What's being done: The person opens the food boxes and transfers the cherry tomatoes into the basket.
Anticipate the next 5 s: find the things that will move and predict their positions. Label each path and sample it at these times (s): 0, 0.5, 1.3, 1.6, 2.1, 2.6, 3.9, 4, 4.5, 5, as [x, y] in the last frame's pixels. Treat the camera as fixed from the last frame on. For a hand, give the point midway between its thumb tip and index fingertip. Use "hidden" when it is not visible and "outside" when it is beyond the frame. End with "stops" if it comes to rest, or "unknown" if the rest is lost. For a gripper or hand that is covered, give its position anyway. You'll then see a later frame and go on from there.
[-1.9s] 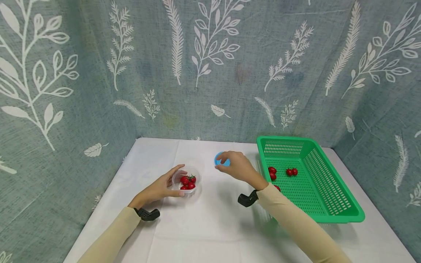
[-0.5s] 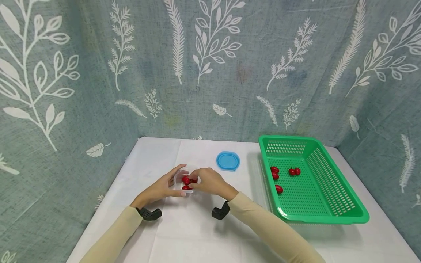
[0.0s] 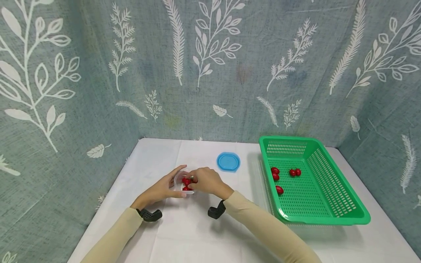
small red cherry tomato: hidden hidden hidden hidden [188, 177] [193, 173] [239, 154] [244, 153] [267, 153] [280, 155]
right hand: [180, 182] [178, 184] [177, 185] [177, 183] [178, 179] [182, 175] [228, 156] [233, 155] [256, 154] [269, 155]

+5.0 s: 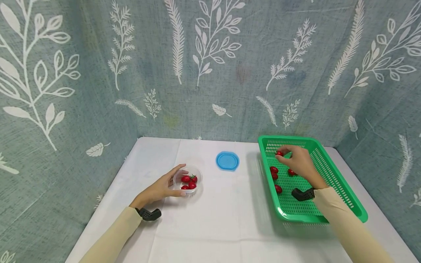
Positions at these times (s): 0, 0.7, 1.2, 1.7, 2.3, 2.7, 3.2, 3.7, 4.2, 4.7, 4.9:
small red cherry tomato: [280, 154] [294, 156] [299, 158] [303, 161] [304, 163] [305, 164] stops
right hand: [269, 155] [283, 157] [287, 160] [292, 160] [284, 155] [267, 151] [246, 151] [226, 152] [207, 159] [194, 169] [189, 174]

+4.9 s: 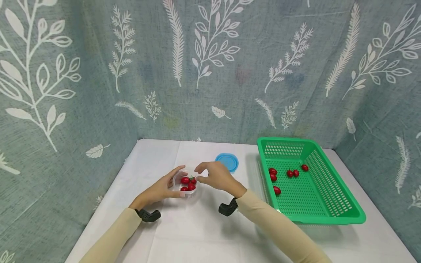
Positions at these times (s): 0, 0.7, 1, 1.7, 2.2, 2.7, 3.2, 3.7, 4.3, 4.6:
right hand: [188, 175] [181, 182] [180, 182] [176, 186] [178, 188] [178, 190] [175, 190] stops

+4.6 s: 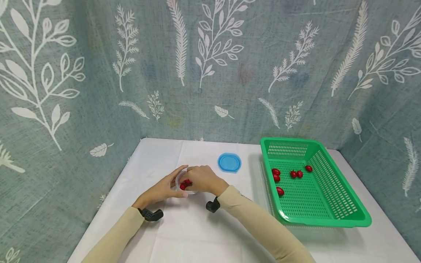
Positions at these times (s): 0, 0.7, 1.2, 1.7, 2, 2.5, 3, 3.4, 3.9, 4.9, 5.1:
large red cherry tomato: [187, 182] [185, 178] [191, 173] [199, 167] [206, 163] [222, 156] [240, 154] [255, 154] [272, 155] [296, 160] [298, 161]
right hand: [176, 188] [177, 182] [183, 174] [191, 168] [197, 164] [213, 159] [231, 156] [245, 156] [263, 156] [286, 161] [289, 162]

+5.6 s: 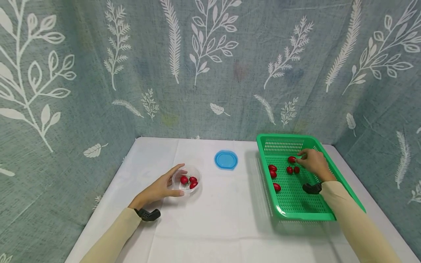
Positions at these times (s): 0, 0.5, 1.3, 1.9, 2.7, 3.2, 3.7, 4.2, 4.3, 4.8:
oval red cherry tomato: [193, 185] [193, 185] [193, 185] [193, 185] [193, 185] [193, 185] [193, 185] [185, 188] stops
right hand: [288, 158] [272, 153] [227, 153] [203, 161] [184, 175] [182, 183] [182, 185] [179, 188] stops

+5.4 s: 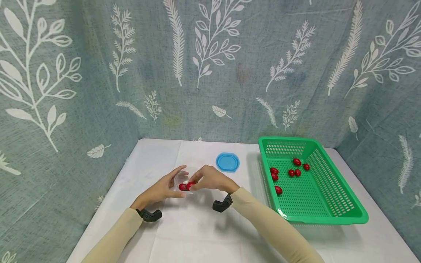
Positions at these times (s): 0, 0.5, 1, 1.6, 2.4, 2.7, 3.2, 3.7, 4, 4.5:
oval red cherry tomato: [190, 186] [194, 178] [204, 167] [223, 159] [256, 156] [267, 156] [282, 159] [288, 165] [290, 168] [286, 178]
right hand: [182, 187] [186, 179] [195, 169] [214, 161] [247, 157] [257, 157] [272, 160] [279, 166] [282, 169] [284, 169]

